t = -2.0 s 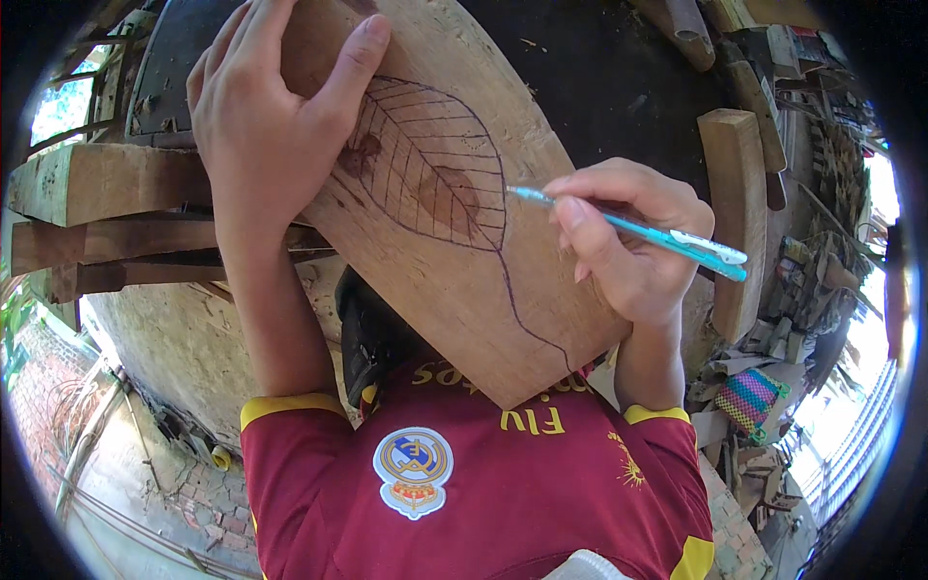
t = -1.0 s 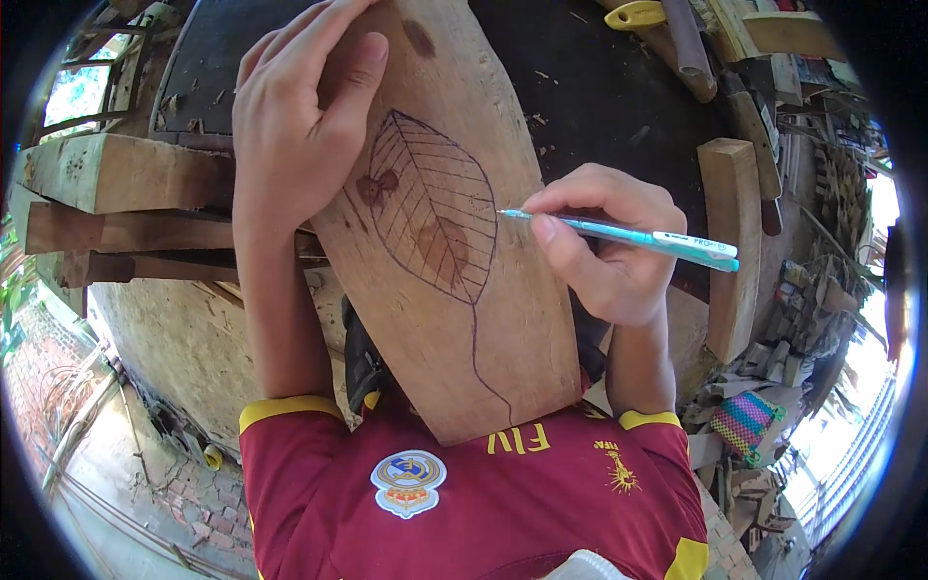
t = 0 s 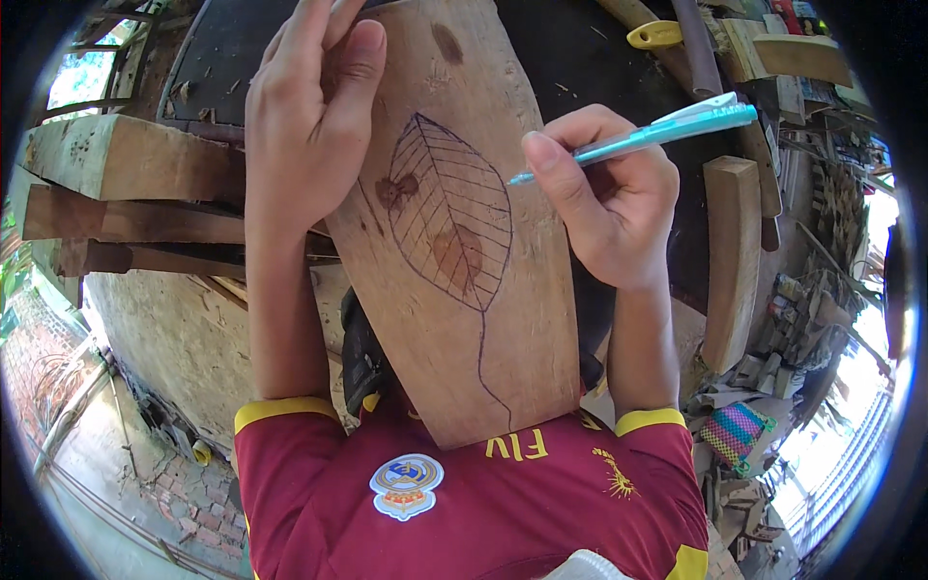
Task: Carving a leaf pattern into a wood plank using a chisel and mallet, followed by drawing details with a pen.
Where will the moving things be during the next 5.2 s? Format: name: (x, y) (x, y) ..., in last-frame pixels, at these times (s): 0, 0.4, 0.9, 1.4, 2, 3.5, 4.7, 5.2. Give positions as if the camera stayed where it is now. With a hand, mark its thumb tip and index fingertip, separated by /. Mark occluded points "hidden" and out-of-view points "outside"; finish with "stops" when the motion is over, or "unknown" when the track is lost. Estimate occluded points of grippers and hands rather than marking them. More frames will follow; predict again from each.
turquoise ballpoint pen: (635, 142) (637, 147) (636, 149) (607, 78) (626, 98) (592, 41) (602, 72) (601, 69)
left hand: (375, 19)/outside (386, 19)/outside (382, 20)/outside (387, 33)/outside (396, 34)/outside (381, 35)/outside (403, 38)/outside (405, 41)/(388, 2)
right hand: (530, 149)/(536, 162) (524, 149)/(535, 156) (524, 150)/(536, 158) (496, 125)/(511, 131) (510, 138)/(522, 137) (484, 106)/(506, 109) (489, 132)/(501, 129) (489, 130)/(502, 127)

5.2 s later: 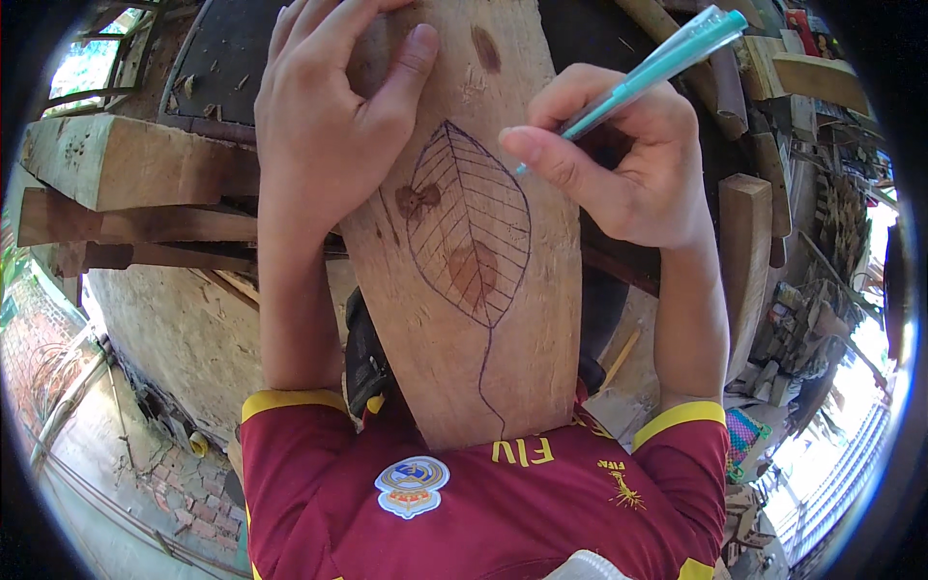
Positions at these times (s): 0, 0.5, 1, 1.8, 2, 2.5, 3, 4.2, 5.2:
turquoise ballpoint pen: (632, 87) (624, 80) (626, 75) (615, 87) (632, 111) (616, 124) (617, 125) (595, 155) (595, 176)
left hand: (429, 42)/outside (437, 40)/outside (407, 33)/outside (401, 27)/outside (402, 30)/outside (400, 29)/outside (403, 29)/outside (405, 26)/outside (385, 27)/outside
right hand: (514, 142)/(527, 139) (501, 125)/(514, 119) (501, 117)/(509, 110) (507, 93)/(498, 83) (525, 116)/(507, 102) (492, 128)/(496, 110) (493, 127)/(501, 114) (474, 146)/(483, 136) (480, 159)/(476, 144)

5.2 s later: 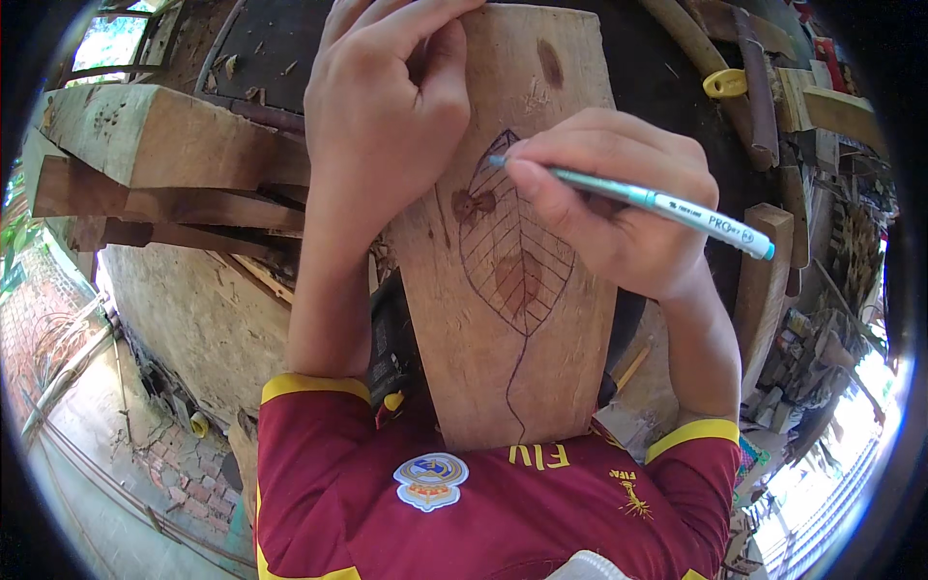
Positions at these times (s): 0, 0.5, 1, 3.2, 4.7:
turquoise ballpoint pen: (634, 197) (624, 205) (641, 203) (608, 258) (627, 268)
left hand: (438, 29)/outside (440, 28)/outside (458, 26)/outside unknown
right hand: (526, 170)/(525, 155) (515, 179)/(514, 164) (535, 171)/(534, 157) (510, 228)/(505, 207) (523, 273)/(515, 252)

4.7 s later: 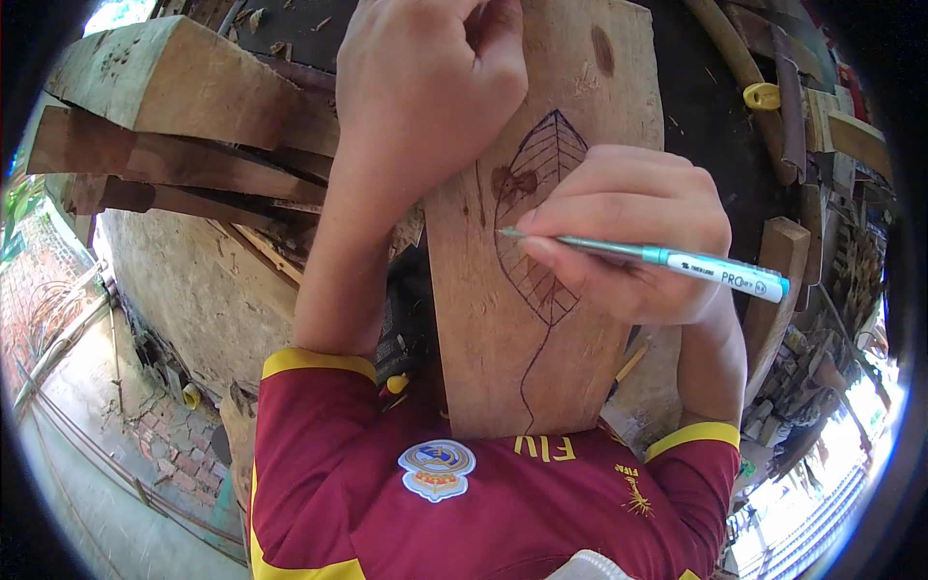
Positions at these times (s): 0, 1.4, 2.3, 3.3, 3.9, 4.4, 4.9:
turquoise ballpoint pen: (645, 255) (629, 262) (637, 271) (643, 278) (651, 288) (654, 291) (662, 296)
right hand: (539, 252)/(534, 230) (531, 275)/(526, 257) (541, 290)/(535, 274) (559, 304)/(551, 289) (570, 320)/(568, 304) (571, 324)/(573, 308) (579, 329)/(578, 311)

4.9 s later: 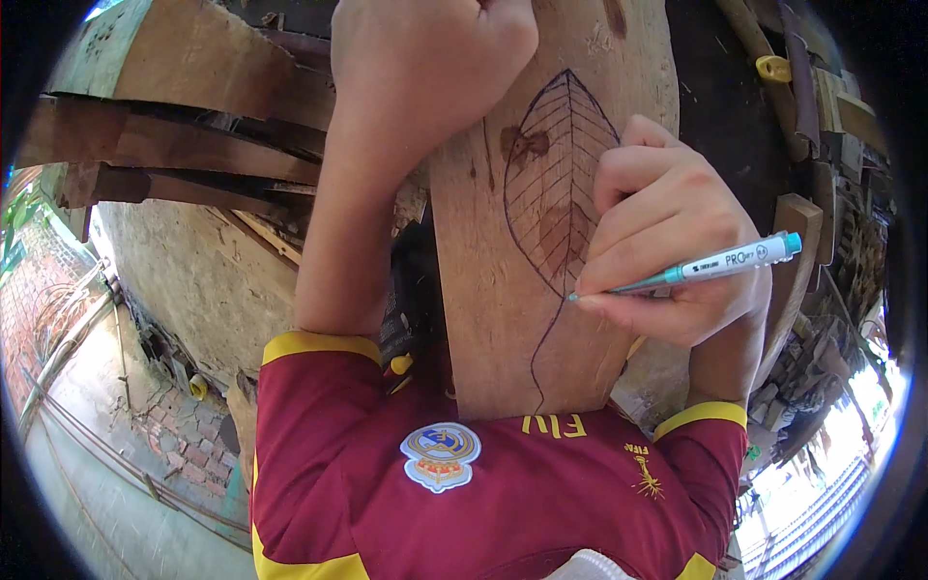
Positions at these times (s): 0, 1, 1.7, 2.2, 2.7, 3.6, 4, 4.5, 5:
wooden plank with leaf drawing: (560, 188) (570, 194) (562, 189) (555, 186) (552, 185) hidden hidden (533, 187) (494, 176)
turquoise ballpoint pen: (684, 271) (693, 279) (682, 264) (677, 259) (671, 255) (683, 258) (672, 255) (768, 165) (635, 352)
right hand: (598, 306)/(597, 286) (605, 311)/(603, 291) (592, 293)/(585, 273) (588, 290)/(580, 270) (579, 285)/(569, 262) (587, 286)/(584, 262) (577, 284)/(572, 257) (669, 188)/(645, 162) (581, 313)/(589, 300)

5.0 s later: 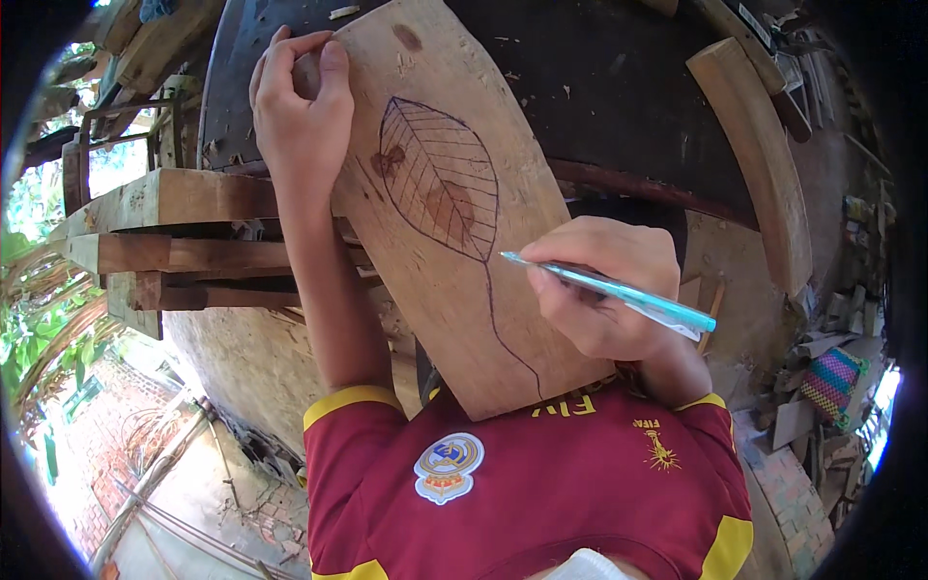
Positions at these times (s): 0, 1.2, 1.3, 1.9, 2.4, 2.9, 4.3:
turquoise ballpoint pen: (612, 289) (599, 289) (595, 287) (593, 277) (595, 276) (590, 271) (583, 268)
right hand: (540, 273)/(534, 256) (530, 274)/(522, 258) (530, 273)/(521, 256) (528, 275)/(523, 259) (531, 272)/(523, 259) (529, 261)/(514, 243) (519, 257)/(510, 243)

